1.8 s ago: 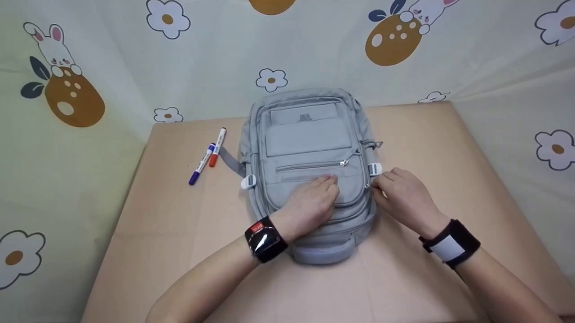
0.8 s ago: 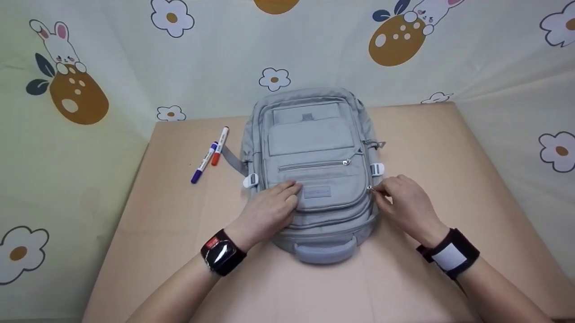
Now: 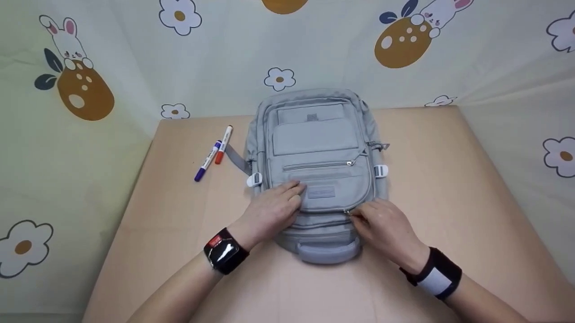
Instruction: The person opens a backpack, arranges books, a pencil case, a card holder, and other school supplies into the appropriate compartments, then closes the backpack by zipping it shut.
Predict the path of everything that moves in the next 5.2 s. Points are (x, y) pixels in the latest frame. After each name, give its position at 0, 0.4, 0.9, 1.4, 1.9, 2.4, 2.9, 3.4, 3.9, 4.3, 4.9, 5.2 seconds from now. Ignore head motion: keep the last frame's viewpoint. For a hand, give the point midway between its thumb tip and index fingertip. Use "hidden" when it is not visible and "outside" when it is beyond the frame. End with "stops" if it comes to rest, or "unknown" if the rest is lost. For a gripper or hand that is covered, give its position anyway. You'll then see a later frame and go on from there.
left hand: (292, 209) (278, 204) (270, 201) (273, 203) (274, 203) (277, 205) (312, 220) (297, 227) (277, 228) (280, 219) (274, 213) (262, 197)
right hand: (350, 220) (353, 220) (344, 224) (310, 225) (354, 197) (359, 196) (359, 197) (359, 197) (359, 197) (351, 203) (328, 210) (329, 209)

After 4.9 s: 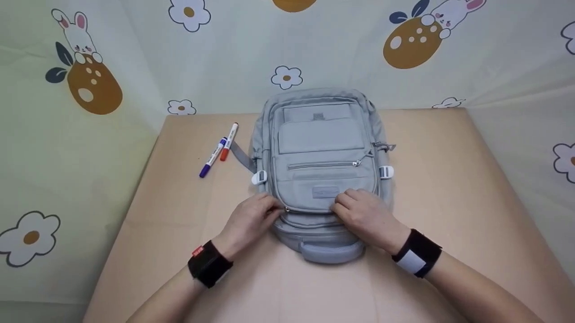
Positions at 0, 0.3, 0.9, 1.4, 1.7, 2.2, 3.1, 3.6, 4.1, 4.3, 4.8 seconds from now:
left hand: (278, 211) (266, 195) (264, 179) (264, 180) (264, 172) (265, 162) (295, 174) (290, 150) (261, 138) (224, 145) (207, 167)
right hand: (332, 210) (333, 208) (330, 211) (304, 206) (307, 206) (307, 206) (346, 184) (366, 154) (364, 140) stops

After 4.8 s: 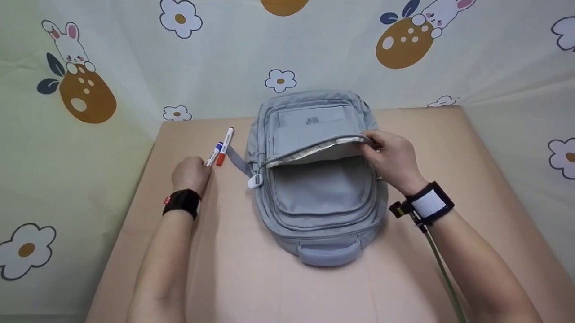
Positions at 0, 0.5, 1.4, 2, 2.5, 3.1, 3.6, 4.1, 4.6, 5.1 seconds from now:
blue-capped marker: (213, 156) (205, 160) (281, 181) (303, 165) (300, 170) stops
red-capped marker: (225, 146) (225, 146) (225, 146) (225, 146) (225, 146) (225, 146) (221, 145) (222, 144) (210, 125) (265, 158)
left hand: (203, 173) (197, 174) (268, 198) (298, 174) (285, 186) (216, 157) (215, 155) (214, 159) (206, 145) (249, 179)

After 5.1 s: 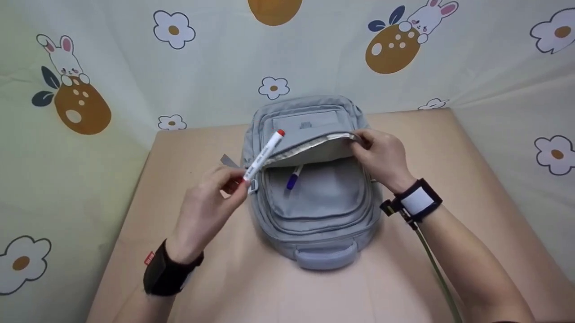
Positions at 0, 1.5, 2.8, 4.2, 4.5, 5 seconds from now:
red-capped marker: (261, 159) (314, 172) hidden hidden hidden hidden
left hand: (245, 185) (310, 183) (276, 209) (256, 172) (256, 173) (256, 185)
right hand: (348, 141) (349, 144) (346, 204) (274, 204) (275, 208) (278, 208)

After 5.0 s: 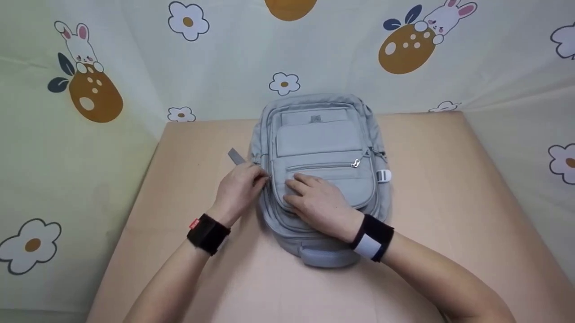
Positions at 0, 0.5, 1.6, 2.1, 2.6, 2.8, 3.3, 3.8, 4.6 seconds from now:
left hand: (263, 180) (264, 189) (265, 204) (272, 217) (271, 217) (271, 217) (295, 225) (302, 224) (304, 225)
right hand: (284, 204) (288, 205) (316, 212) (316, 213) (352, 209) (353, 210) (353, 211) (357, 209) (365, 201)

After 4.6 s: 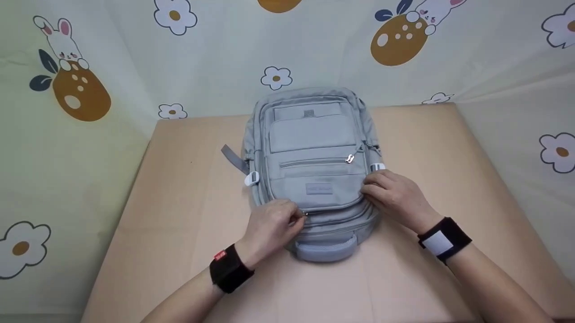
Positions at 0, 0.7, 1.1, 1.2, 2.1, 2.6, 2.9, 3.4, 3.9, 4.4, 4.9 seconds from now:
left hand: (299, 220) (330, 218) (291, 206) (283, 205) (281, 208) (281, 208) (281, 209) (297, 205) (326, 205) stops
right hand: (359, 194) (359, 195) (359, 195) (359, 195) (338, 213) (336, 218) (354, 215) (356, 212) (362, 208) (363, 206) (374, 181)

